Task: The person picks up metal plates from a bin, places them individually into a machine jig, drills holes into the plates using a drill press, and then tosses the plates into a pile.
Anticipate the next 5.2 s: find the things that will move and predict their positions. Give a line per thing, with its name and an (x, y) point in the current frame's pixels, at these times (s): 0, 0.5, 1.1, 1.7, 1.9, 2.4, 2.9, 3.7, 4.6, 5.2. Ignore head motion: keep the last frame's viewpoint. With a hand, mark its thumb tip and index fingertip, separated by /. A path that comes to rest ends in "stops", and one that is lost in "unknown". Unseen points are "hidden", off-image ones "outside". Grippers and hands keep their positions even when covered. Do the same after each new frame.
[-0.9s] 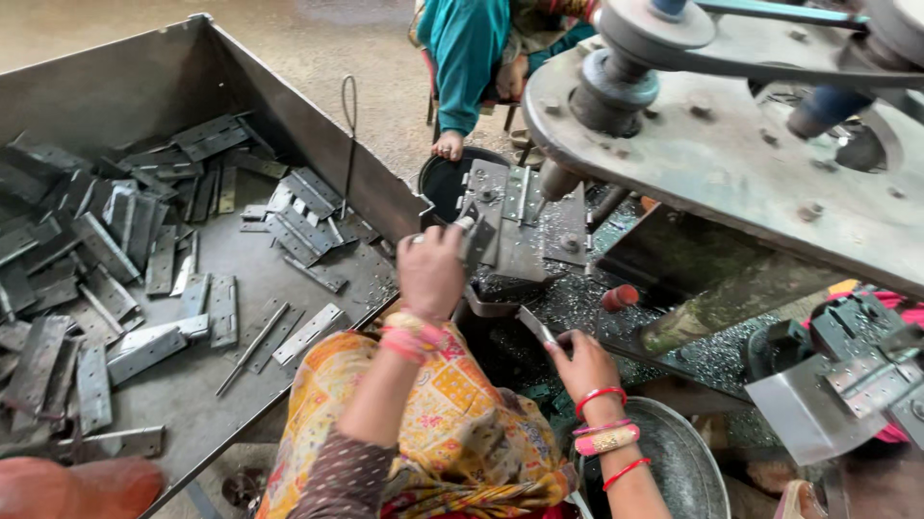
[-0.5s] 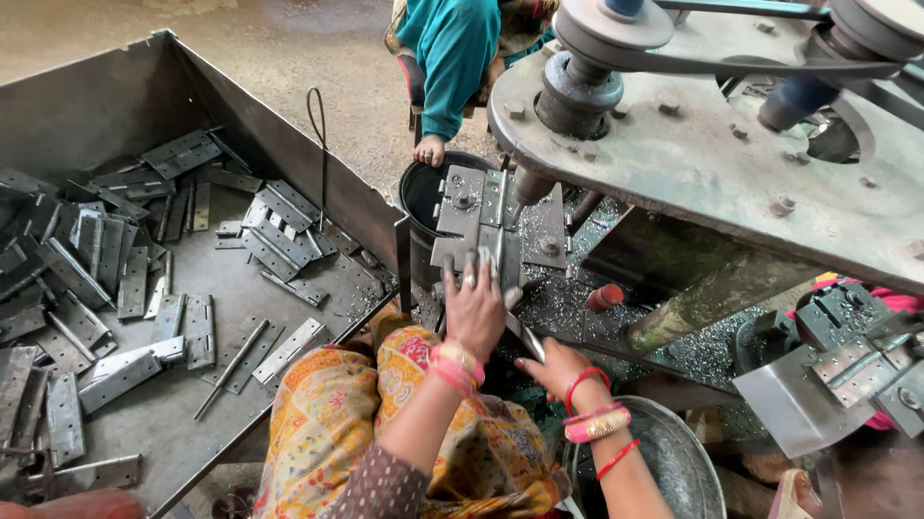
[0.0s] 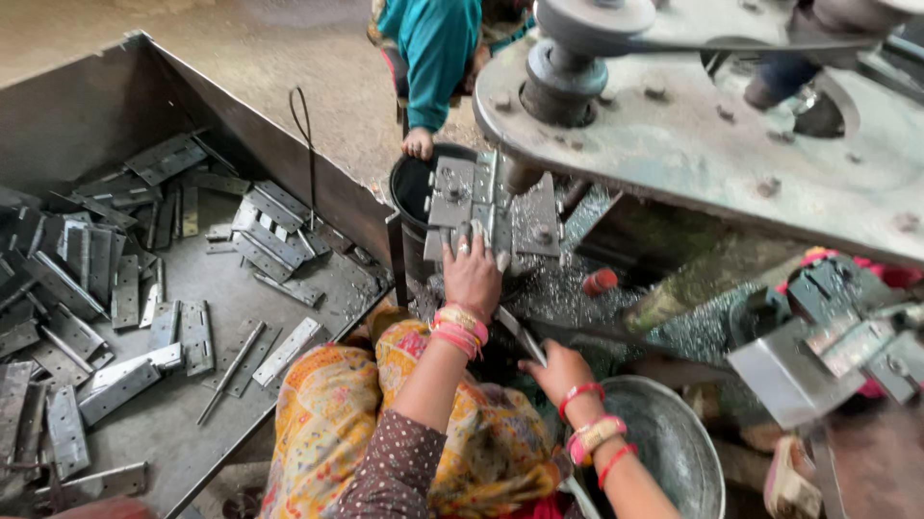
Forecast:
steel hinge plate: (491, 232) (492, 232) (491, 235) (488, 222) (492, 227) (500, 204) (497, 197) (506, 270) (496, 233) (495, 226)
left hand: (492, 262)/(485, 251) (491, 264)/(487, 255) (490, 273)/(484, 268) (492, 251)/(481, 245) (491, 267)/(484, 253) (494, 250)/(491, 241) (489, 232)/(488, 231) (506, 280)/(505, 274) (496, 274)/(489, 259) (490, 271)/(486, 259)
right hand: (519, 363)/(543, 352) (517, 363)/(542, 358) (514, 380)/(539, 373) (512, 380)/(539, 373) (514, 375)/(542, 367) (515, 383)/(540, 376) (519, 384)/(545, 381) (563, 300)/(581, 290) (546, 309)/(559, 306) (512, 382)/(541, 358)

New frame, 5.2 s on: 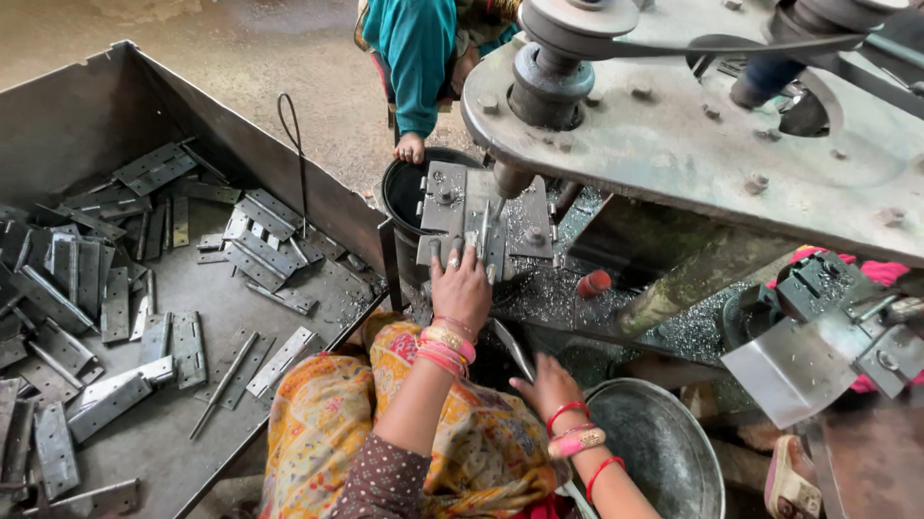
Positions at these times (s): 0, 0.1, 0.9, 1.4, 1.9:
steel hinge plate: (484, 236) (483, 238) (488, 217) (484, 210) (489, 205)
metal drill press lever: (514, 350) (512, 350) (522, 334) (519, 335) (535, 359)
left hand: (481, 281)/(476, 269) (480, 281)/(475, 269) (486, 260)/(482, 251) (481, 254)/(477, 248) (478, 260)/(475, 247)
right hand: (510, 391)/(538, 366) (514, 385)/(540, 363) (517, 370)/(545, 360) (517, 369)/(547, 362) (531, 382)/(556, 381)

